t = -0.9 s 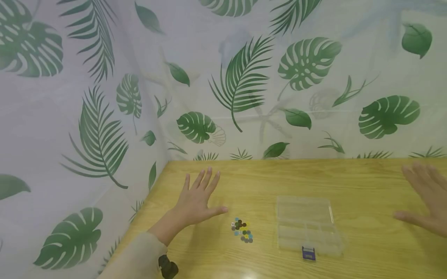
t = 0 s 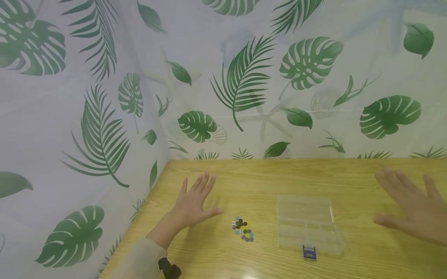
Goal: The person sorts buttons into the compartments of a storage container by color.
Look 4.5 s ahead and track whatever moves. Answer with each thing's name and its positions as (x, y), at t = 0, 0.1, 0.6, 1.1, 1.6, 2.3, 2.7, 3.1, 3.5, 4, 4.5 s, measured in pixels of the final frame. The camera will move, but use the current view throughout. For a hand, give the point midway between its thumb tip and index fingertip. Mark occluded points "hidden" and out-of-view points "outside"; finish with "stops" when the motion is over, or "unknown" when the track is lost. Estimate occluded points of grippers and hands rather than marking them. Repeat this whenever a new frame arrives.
left hand: (226, 188) (226, 189) (230, 198) (232, 205) (235, 205) (240, 214) (241, 215) (241, 216) (241, 218) (241, 216) (255, 205)
right hand: (368, 190) (367, 192) (354, 203) (343, 209) (335, 219) (330, 224) stops

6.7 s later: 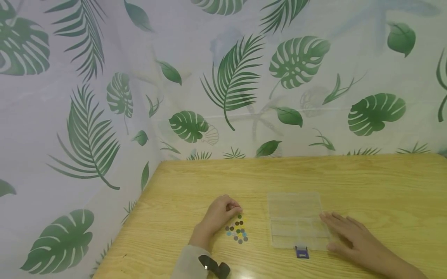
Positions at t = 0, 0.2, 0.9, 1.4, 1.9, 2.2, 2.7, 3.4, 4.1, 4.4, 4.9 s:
dark brown button: (239, 207) (242, 205) (261, 206) (282, 208) (307, 215) (316, 221) (317, 224) (319, 229) stops
left hand: (247, 203) (248, 201) (265, 202) (284, 204) (306, 211) (315, 215) (320, 217) (302, 214) (278, 217) (268, 218) (249, 219)

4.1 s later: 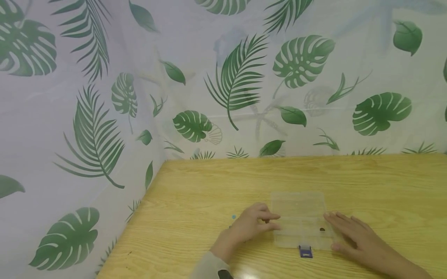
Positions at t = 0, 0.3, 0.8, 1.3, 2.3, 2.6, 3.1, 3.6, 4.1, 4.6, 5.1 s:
gray button: (231, 227) (231, 227) (231, 227) (231, 227) (231, 227) (231, 226) (231, 226) (231, 225) (231, 224) (230, 224) (233, 216)
left hand: (282, 217) (271, 218) (252, 218) (234, 216) (240, 221) (240, 221) (239, 220) (238, 219) (238, 219) (238, 219) (239, 212)

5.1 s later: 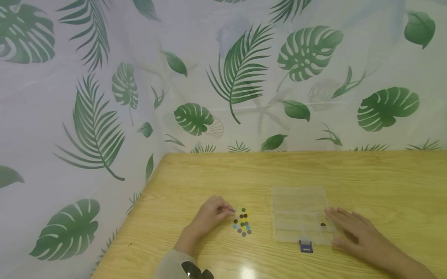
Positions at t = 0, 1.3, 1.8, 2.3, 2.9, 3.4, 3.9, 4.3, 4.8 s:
gray button: (233, 211) (282, 210) (302, 219) (321, 226) (330, 232) (328, 237) stops
left hand: (240, 207) (284, 206) (301, 213) (319, 220) (327, 224) (326, 224) (320, 221) (304, 217) (281, 208)

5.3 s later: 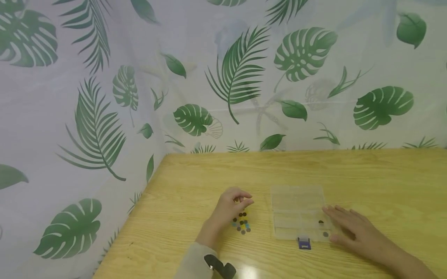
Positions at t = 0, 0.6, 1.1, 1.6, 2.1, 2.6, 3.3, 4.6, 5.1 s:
light blue button: (234, 210) (234, 210) (233, 209) (234, 208) (235, 207) (237, 201) (248, 201) (304, 209) (306, 219)
left hand: (257, 195) (243, 195) (242, 201) (241, 204) (241, 203) (242, 198) (253, 196) (302, 203) (305, 203)

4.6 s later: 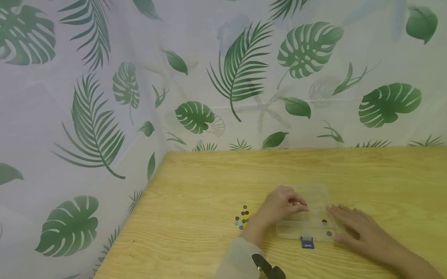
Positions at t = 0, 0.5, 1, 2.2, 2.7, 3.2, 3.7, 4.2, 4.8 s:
light blue button: (307, 208) (309, 218) stops
dark green button: (245, 207) (245, 207) (245, 207) (245, 207) (245, 207) (245, 207) (246, 206) (248, 200) (255, 202)
left hand: (306, 202) (308, 202) (295, 202) (255, 195) (251, 198) (252, 202) (252, 201) (253, 195) (260, 197)

